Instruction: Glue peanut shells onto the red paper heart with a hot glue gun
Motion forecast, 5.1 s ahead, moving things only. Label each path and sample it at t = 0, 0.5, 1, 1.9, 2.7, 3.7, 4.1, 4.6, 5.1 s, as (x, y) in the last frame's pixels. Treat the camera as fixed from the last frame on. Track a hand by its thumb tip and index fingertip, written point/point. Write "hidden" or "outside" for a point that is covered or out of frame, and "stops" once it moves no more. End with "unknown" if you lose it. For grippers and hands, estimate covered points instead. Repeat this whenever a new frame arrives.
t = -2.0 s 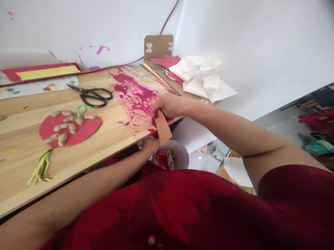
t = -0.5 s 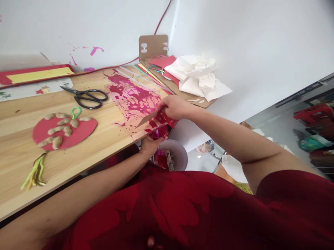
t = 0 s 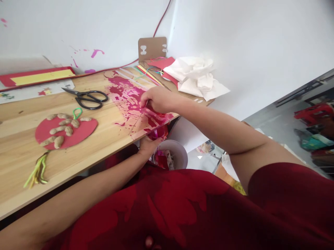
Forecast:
flat brown cardboard scraper piece: (144, 118) (166, 138) (168, 156) hidden hidden hidden hidden hidden hidden
clear plastic cup of magenta paint: (158, 132) (154, 134) (159, 133) (160, 135) (161, 136) (159, 139) (158, 141) (160, 139) (168, 144)
large white paper towel: (187, 69) (187, 69) (187, 69) (191, 60) (183, 42) (131, 110) (133, 103) (138, 99) (143, 102)
left hand: (165, 136)/(159, 135) (163, 138)/(158, 133) (166, 139)/(161, 134) (167, 141)/(160, 133) (168, 143)/(161, 133) unknown
right hand: (152, 105)/(143, 109) (166, 121)/(158, 128) (184, 147)/(175, 147) (212, 49)/(211, 48) (215, 29)/(215, 2) (123, 139)/(109, 125) (138, 128)/(123, 119) (145, 115)/(133, 111) (180, 120)/(175, 114)

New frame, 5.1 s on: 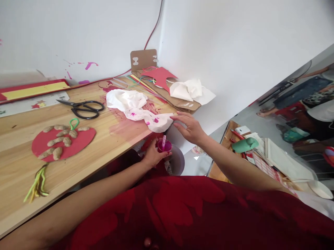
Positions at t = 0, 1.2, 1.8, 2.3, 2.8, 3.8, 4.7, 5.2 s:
clear plastic cup of magenta paint: (164, 147) (182, 138) (179, 114) (157, 98) (139, 80) (131, 69) (134, 79) (123, 76)
large white paper towel: (137, 109) (137, 109) (138, 108) (139, 107) (142, 110) (144, 112) (143, 113) (141, 112)
left hand: (171, 152)/(163, 140) (179, 153)/(176, 137) unknown
right hand: (174, 123)/(169, 118) (179, 141)/(182, 122) (176, 115)/(177, 98) (153, 97)/(155, 79) (133, 77)/(139, 57) (124, 71)/(129, 48) (128, 79)/(130, 51) (119, 77)/(119, 45)

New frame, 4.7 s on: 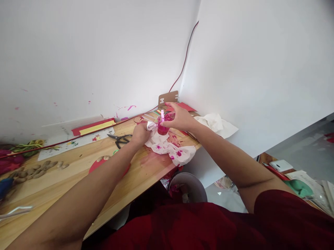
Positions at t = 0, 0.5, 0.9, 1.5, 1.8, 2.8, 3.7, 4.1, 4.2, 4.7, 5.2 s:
clear plastic cup of magenta paint: (165, 123) (158, 122) (158, 123) (163, 126) (164, 126) (161, 130) (166, 117) (162, 122) (161, 122) (156, 125) (145, 125)
left hand: (151, 130)/(155, 130) (153, 131)/(154, 124) (159, 137)/(158, 125) (155, 130)/(158, 126) (157, 126)/(156, 124) (159, 125)/(157, 123) (152, 131)/(155, 123) (156, 132)/(154, 120) (156, 131)/(151, 114) (155, 131)/(147, 112) (148, 127)/(138, 109)
right hand: (162, 124)/(164, 103) (156, 125)/(157, 102) (155, 126)/(157, 104) (160, 127)/(163, 107) (160, 128)/(165, 108) (160, 134)/(161, 108) (163, 118)/(168, 97) (160, 123)/(163, 101) (158, 124)/(162, 101) (152, 126)/(157, 106) (159, 109)/(160, 109)

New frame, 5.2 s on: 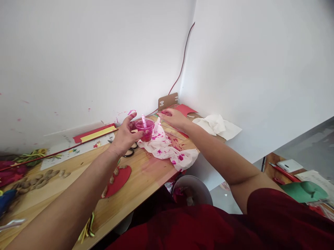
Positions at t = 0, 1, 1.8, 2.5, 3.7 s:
clear plastic cup of magenta paint: (145, 130) (137, 135) (133, 136) (131, 136) (143, 129)
left hand: (147, 132)/(137, 114) (141, 137)/(131, 118) (135, 138)/(126, 119) (133, 138)/(124, 120) (146, 131)/(136, 115)
right hand: (158, 114)/(159, 113) (159, 142)/(151, 129) (151, 105)/(154, 112) (150, 136)/(146, 129) (156, 125)/(152, 128)

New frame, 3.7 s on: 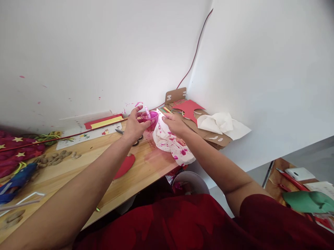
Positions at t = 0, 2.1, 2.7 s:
clear plastic cup of magenta paint: (149, 121) (156, 111) (154, 114)
left hand: (152, 123)/(143, 107) (158, 112)/(147, 95) (155, 115)/(146, 96)
right hand: (161, 118)/(158, 121) (168, 130)/(163, 120) (165, 131)/(162, 124)

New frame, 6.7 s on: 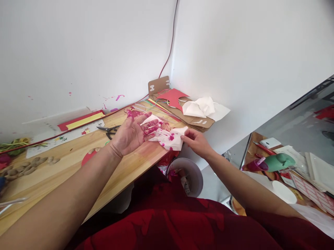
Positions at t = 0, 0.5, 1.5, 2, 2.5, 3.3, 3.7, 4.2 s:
large white paper towel: (166, 134) (152, 129) (143, 123) (141, 123) (141, 124) (135, 118) (133, 116) (142, 123)
paint-stained rounded cardboard strip: (134, 109) (134, 109) (134, 109) (135, 106) (135, 106) (134, 98) (128, 96) (136, 104)
left hand: (134, 110)/(154, 113) (148, 115)/(150, 108) (116, 124)/(121, 122) (125, 112)/(127, 115) (125, 105)/(127, 107) (121, 101)/(124, 101) (116, 101)/(119, 101) (124, 108)/(127, 109)
right hand: (180, 136)/(184, 139) (150, 133)/(146, 130) (142, 127)/(140, 122) (140, 124)/(140, 122) (141, 123)/(133, 117) unknown

